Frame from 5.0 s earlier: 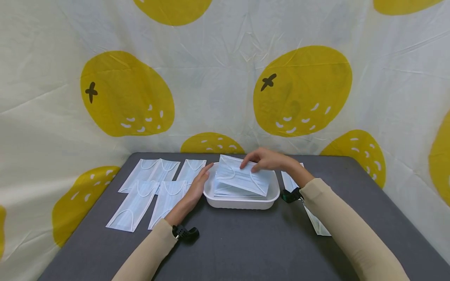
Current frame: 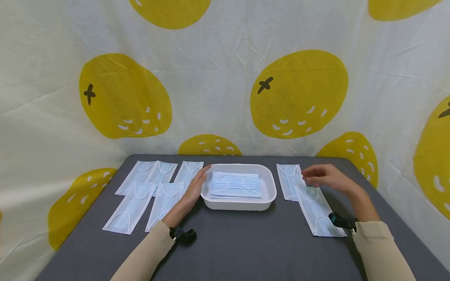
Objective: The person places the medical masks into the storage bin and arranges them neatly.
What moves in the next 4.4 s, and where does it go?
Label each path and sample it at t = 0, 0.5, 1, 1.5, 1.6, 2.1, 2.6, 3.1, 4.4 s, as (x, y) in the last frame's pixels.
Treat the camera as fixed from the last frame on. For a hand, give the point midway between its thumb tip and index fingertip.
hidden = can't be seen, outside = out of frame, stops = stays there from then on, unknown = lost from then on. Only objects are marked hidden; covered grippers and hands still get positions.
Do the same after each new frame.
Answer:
light blue medical mask: (320, 211) (320, 211) (320, 211) (320, 211) (320, 211) (320, 211) (320, 211) (320, 212) (314, 198)
right hand: (310, 178) (314, 182) (314, 186) (316, 188) (317, 189) (320, 192) (320, 191) (322, 192) (316, 186)

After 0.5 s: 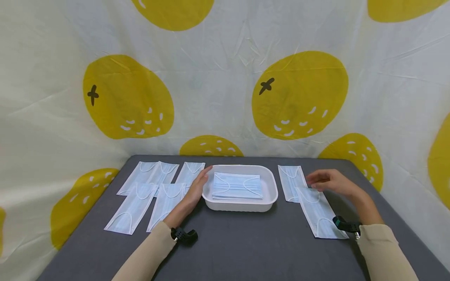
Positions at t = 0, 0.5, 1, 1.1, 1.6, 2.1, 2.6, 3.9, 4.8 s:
light blue medical mask: (321, 212) (321, 212) (321, 212) (321, 212) (321, 212) (321, 212) (322, 211) (315, 196) (313, 189)
right hand: (316, 183) (316, 187) (318, 189) (319, 190) (321, 193) (322, 193) (324, 193) (318, 187) (318, 183)

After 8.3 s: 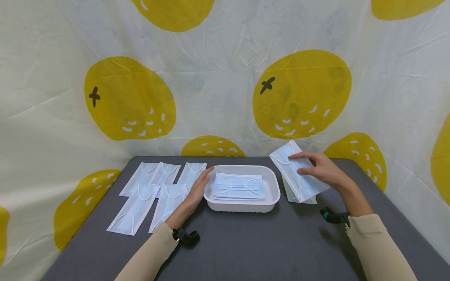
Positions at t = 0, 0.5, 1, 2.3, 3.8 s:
light blue medical mask: (299, 171) (285, 165) (270, 163) (244, 176) (239, 182)
right hand: (298, 166) (284, 160) (268, 158) (244, 171) (240, 175)

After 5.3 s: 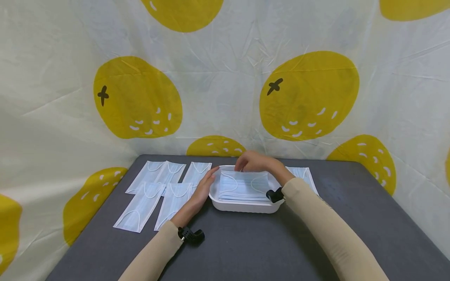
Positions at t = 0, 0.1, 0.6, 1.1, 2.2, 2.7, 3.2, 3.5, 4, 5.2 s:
right hand: (245, 170) (246, 169) (258, 161) (284, 162) (313, 174) (316, 179) stops

